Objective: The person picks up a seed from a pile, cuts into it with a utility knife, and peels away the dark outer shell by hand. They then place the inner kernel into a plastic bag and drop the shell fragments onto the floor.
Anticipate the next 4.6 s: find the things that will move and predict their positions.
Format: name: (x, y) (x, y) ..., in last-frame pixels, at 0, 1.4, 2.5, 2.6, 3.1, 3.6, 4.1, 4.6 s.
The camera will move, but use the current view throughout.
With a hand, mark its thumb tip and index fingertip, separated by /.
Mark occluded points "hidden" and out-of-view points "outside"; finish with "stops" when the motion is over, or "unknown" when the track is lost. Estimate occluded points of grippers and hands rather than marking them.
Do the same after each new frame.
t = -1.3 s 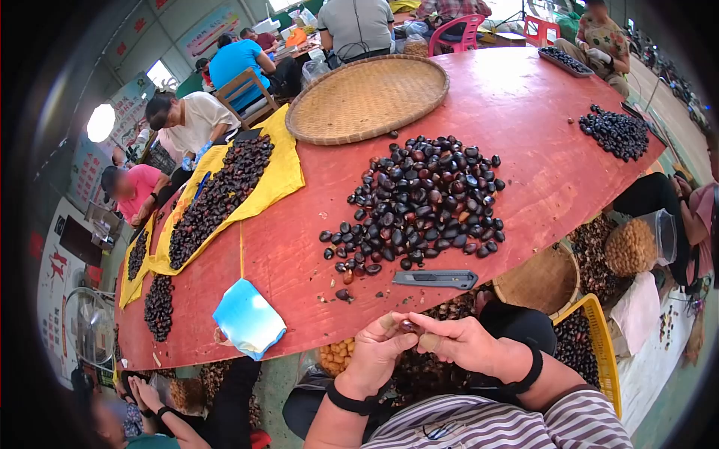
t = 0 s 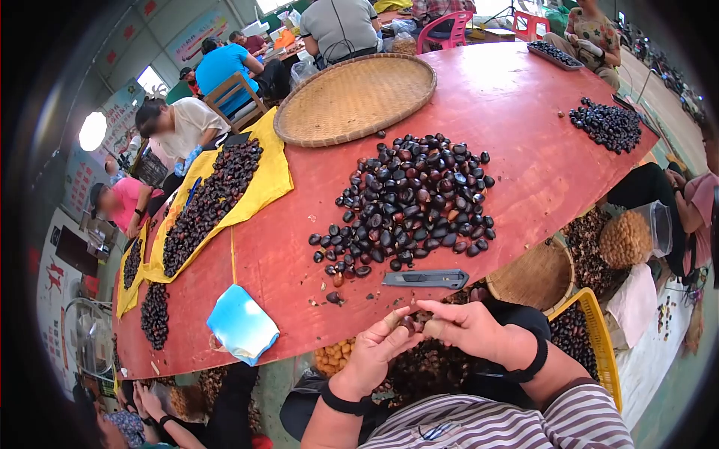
dark seed with orange kernel: (413, 322) (413, 336) (408, 332) (408, 333) (412, 352) (431, 383) (442, 396) (401, 345)
left hand: (405, 332)/(410, 311) (411, 342)/(421, 328) (411, 341)/(410, 329) (410, 343)/(408, 329) (417, 358)/(424, 356) (434, 395)/(435, 399) (445, 401)/(453, 397) (396, 348)/(404, 329)
right hand: (429, 329)/(419, 304) (431, 346)/(411, 325) (421, 335)/(408, 326) (421, 335)/(408, 328) (430, 357)/(413, 343) (446, 381)/(427, 380) (425, 384)/(409, 378) (428, 352)/(412, 328)

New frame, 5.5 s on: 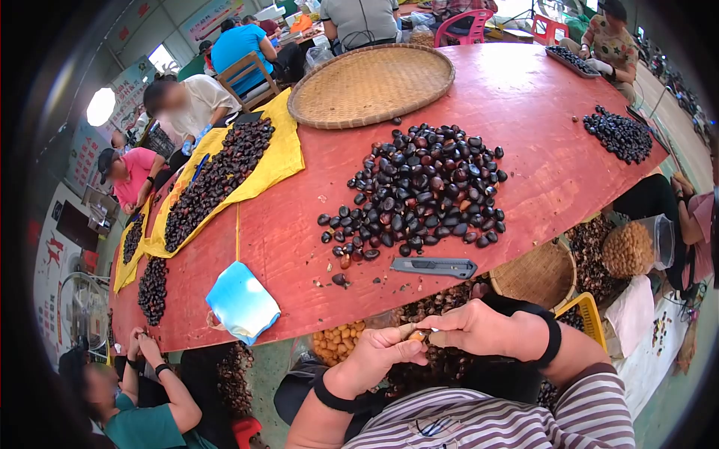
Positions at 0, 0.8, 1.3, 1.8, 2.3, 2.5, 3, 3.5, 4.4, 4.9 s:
dark seed with orange kernel: (417, 337) (426, 349) (421, 364) (413, 349) (404, 332) (403, 332) (401, 322) (399, 326) (407, 357) (407, 364)
small metal peeling blade: (433, 330) hidden hidden (436, 313) (422, 336) (422, 332) hidden hidden hidden hidden
left hand: (417, 344)/(427, 337) (425, 352)/(433, 349) (426, 373)/(431, 371) (428, 355)/(436, 343) (408, 344)/(413, 325) (406, 338)/(413, 325) (405, 325)/(412, 315) (404, 331)/(411, 318) (415, 367)/(423, 358) (412, 376)/(416, 373)
right hand: (433, 340)/(420, 325) (436, 349)/(425, 346) (435, 366)/(417, 361) (437, 324)/(426, 309) (423, 347)/(405, 321) (421, 343)/(403, 322) (415, 328)/(402, 314) (413, 330)/(402, 319) (425, 359)/(412, 351) (419, 362)/(405, 354)

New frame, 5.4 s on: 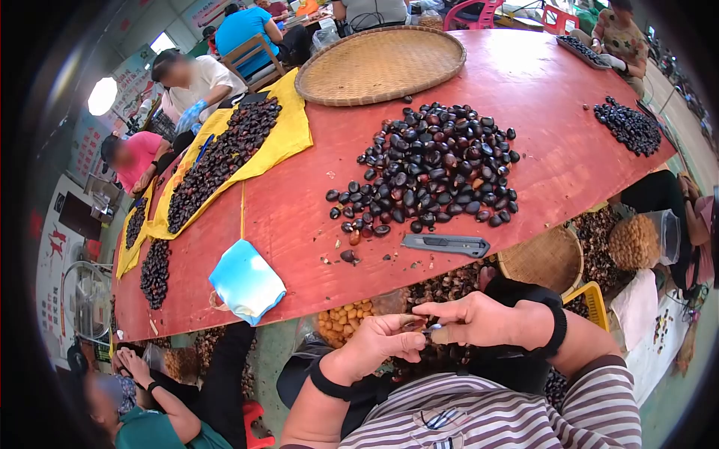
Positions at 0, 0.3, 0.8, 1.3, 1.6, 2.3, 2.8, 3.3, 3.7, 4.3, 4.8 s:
dark seed with orange kernel: (413, 326) (422, 337) (420, 336) (419, 334) (418, 339) (427, 316) (425, 318) (422, 323) (353, 328) hidden hidden
small metal peeling blade: (434, 328) (436, 332) hidden hidden hidden (443, 318) (441, 316) (454, 311) (462, 308) (451, 243) (430, 257)
left hand: (420, 336)/(427, 327) (426, 348)/(433, 343) (433, 372)/(437, 370) (424, 340)/(432, 338) (423, 349)/(426, 353) (424, 325)/(428, 306) (428, 328)/(431, 309) (425, 330)/(430, 308) (358, 334)/(355, 321) (352, 261)/(344, 245) (356, 263)/(357, 253)
right hand: (438, 338)/(417, 311) (438, 342)/(416, 330) (436, 362)/(419, 357) (431, 339)/(414, 327) (428, 342)/(409, 332) (443, 328)/(430, 302) (440, 328)/(426, 309) (440, 306)/(429, 299) (461, 321)/(460, 303) (452, 255)/(449, 234) (449, 265)/(445, 245)

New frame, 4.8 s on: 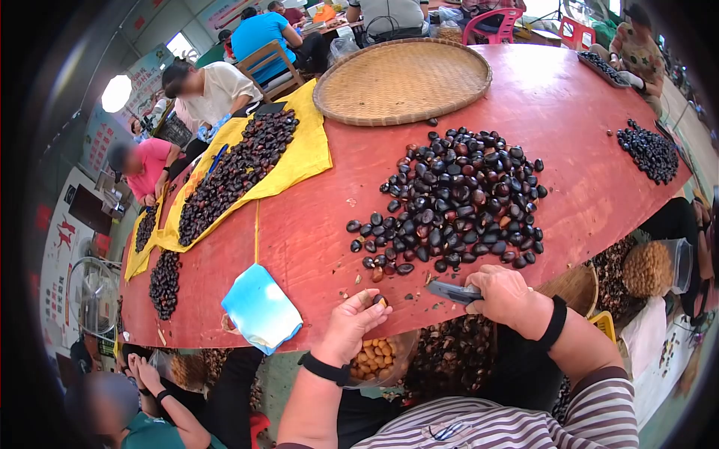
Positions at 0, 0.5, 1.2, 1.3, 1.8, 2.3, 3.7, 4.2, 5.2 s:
dark seed with orange kernel: (380, 301) (400, 318) (416, 347) (416, 349) (417, 348) (424, 352) (453, 337) (463, 338) (452, 344)
small metal peeling blade: (456, 303) (430, 322) (432, 348) (432, 349) hidden hidden (463, 342) stops
left hand: (378, 304)/(380, 293) (394, 325)/(399, 307) (416, 354)/(417, 331) (418, 357)/(419, 333) (422, 356)/(424, 338) (427, 359)/(424, 341) (446, 346)/(449, 325) (456, 347)/(460, 328) (442, 353)/(445, 333)
right hand: (473, 308)/(470, 288) (438, 337)/(426, 314) (435, 361)/(421, 332) (434, 361)/(419, 334) (435, 357)/(424, 336) (436, 359)/(427, 343) (463, 357)/(458, 324) (469, 348)/(466, 326) (459, 356)/(450, 341)

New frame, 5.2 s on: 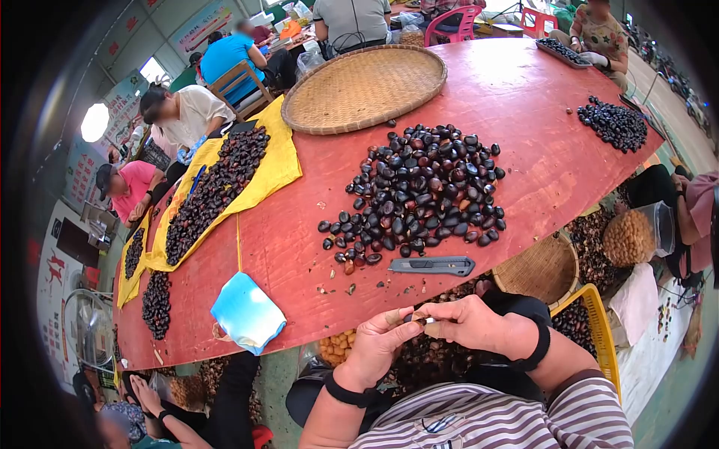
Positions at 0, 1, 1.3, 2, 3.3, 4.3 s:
dark seed with orange kernel: (417, 318) (408, 317) (407, 312) (410, 314) (411, 310) (415, 359)
left hand: (411, 329)/(411, 310) (407, 324)/(411, 304) (402, 321)/(407, 302) (407, 321)/(411, 302) (409, 319)/(413, 302) (426, 369)/(436, 360)
right hand: (426, 330)/(417, 317) (436, 301)/(429, 285) (425, 331)/(415, 306) (424, 332)/(412, 305) (422, 317)/(415, 307) (433, 365)/(420, 358)

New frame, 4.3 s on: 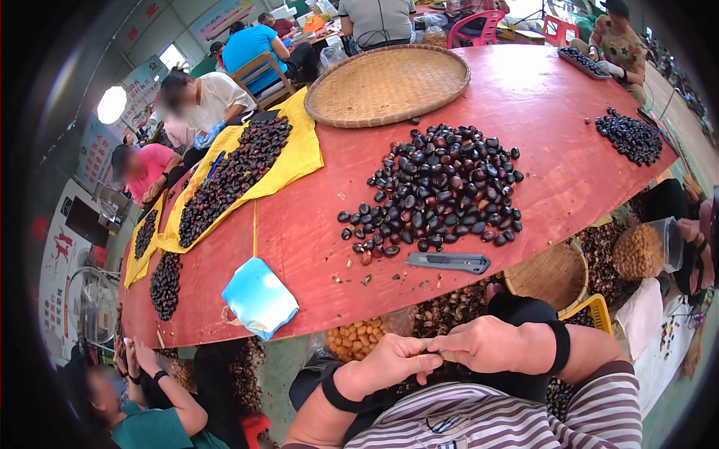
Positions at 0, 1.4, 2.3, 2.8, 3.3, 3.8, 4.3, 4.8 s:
dark seed with orange kernel: (428, 350) (436, 329) (419, 317) (431, 325) (441, 342) (422, 317) stops
small metal peeling blade: hidden hidden (453, 310) (444, 331) (440, 328) (436, 324) (435, 324) hidden
left hand: (438, 360)/(448, 353) (441, 338)/(450, 330) (423, 331)/(423, 310) (437, 340)/(440, 318) (451, 353)/(456, 333) (418, 325)/(427, 304) (415, 323)/(431, 312) (420, 319)/(433, 315)
right hand: (446, 357)/(433, 350) (452, 329)/(437, 319) (453, 320)/(448, 297) (446, 343)/(430, 315) (448, 325)/(440, 310) (437, 336)/(426, 312) (437, 339)/(425, 312) (439, 332)/(431, 309)

